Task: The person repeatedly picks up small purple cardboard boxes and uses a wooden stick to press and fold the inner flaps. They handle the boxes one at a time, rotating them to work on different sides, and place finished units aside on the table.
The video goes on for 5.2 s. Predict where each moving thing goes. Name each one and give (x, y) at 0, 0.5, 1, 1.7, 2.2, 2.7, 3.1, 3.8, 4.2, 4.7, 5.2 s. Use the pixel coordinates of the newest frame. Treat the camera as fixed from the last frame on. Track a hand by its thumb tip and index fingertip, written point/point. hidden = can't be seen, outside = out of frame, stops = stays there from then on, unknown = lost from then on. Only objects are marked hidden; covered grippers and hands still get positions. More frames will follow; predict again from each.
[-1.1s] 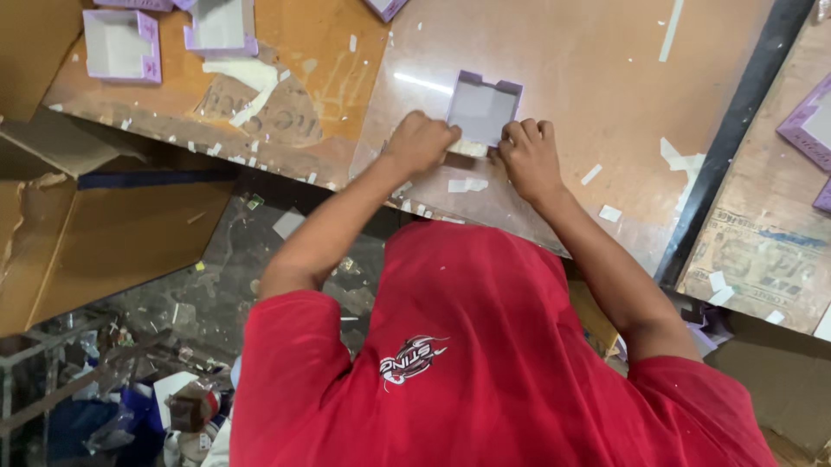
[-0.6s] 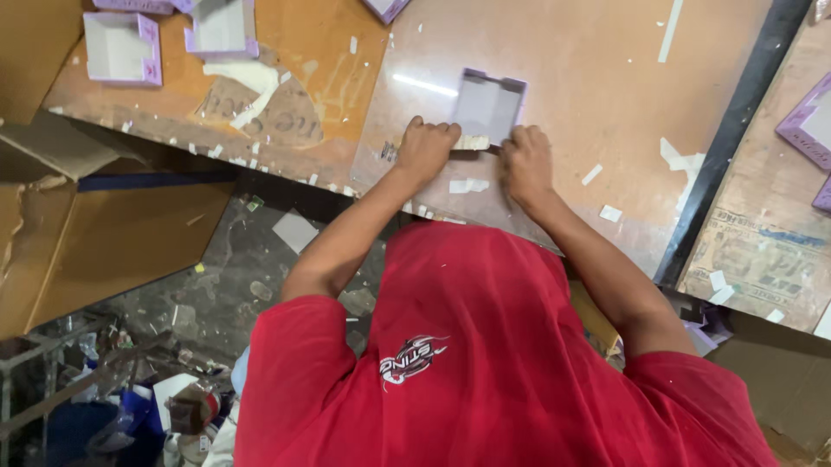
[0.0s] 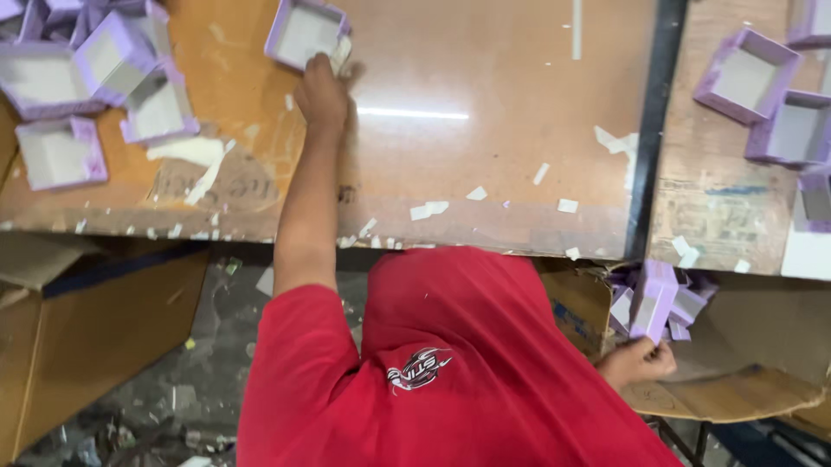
small purple cardboard box: (306, 35) (412, 124) (438, 159) (455, 149) (456, 139) (458, 129) (454, 130) (456, 127) (447, 131) stops
wooden stick with wrapped tip: (339, 57) (442, 145) (396, 174) (431, 153) (430, 139) (412, 182) (410, 116) (424, 151) (424, 166) (409, 103) (400, 118)
left hand: (354, 63)/(335, 62) (442, 159)/(433, 139) (398, 184)/(394, 173) (423, 164)/(432, 142) (420, 157)/(431, 134) (403, 192)/(425, 174) (405, 125)/(418, 107) (408, 161)/(428, 144) (410, 174)/(423, 157) (396, 109)/(408, 90) (392, 130)/(398, 111)
right hand: (652, 338)/(660, 340) (691, 335)/(724, 335) (468, 153)/(466, 124) (460, 145)/(441, 110) (466, 139)/(445, 105) (473, 132)/(496, 81) (432, 165)/(432, 158) (437, 167)/(454, 152) (431, 174)/(449, 163) stops

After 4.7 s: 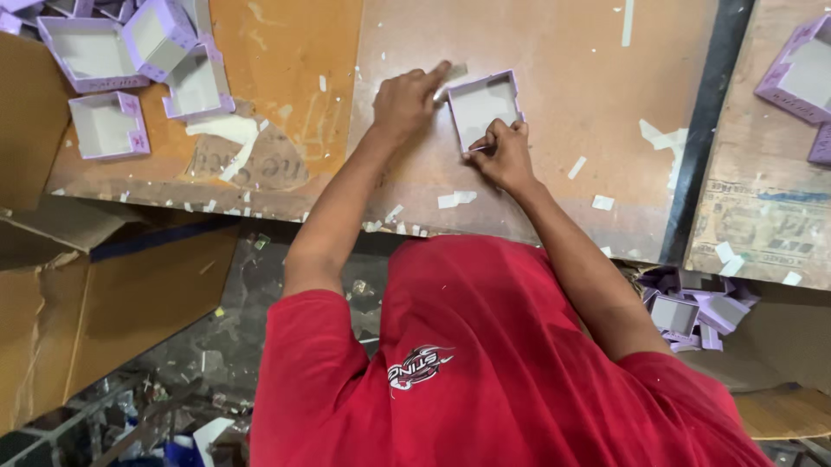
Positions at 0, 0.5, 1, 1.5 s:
small purple cardboard box: (486, 113) (483, 111) (481, 116) (457, 142)
wooden stick with wrapped tip: (447, 77) (436, 93) (457, 170) (432, 107)
left hand: (432, 83)/(446, 62) (427, 107)/(434, 85) (445, 177)/(455, 160) (418, 126)/(421, 98)
right hand: (467, 153)/(488, 143) (466, 157)/(486, 146) (466, 159)/(482, 141) (487, 149)/(478, 150)

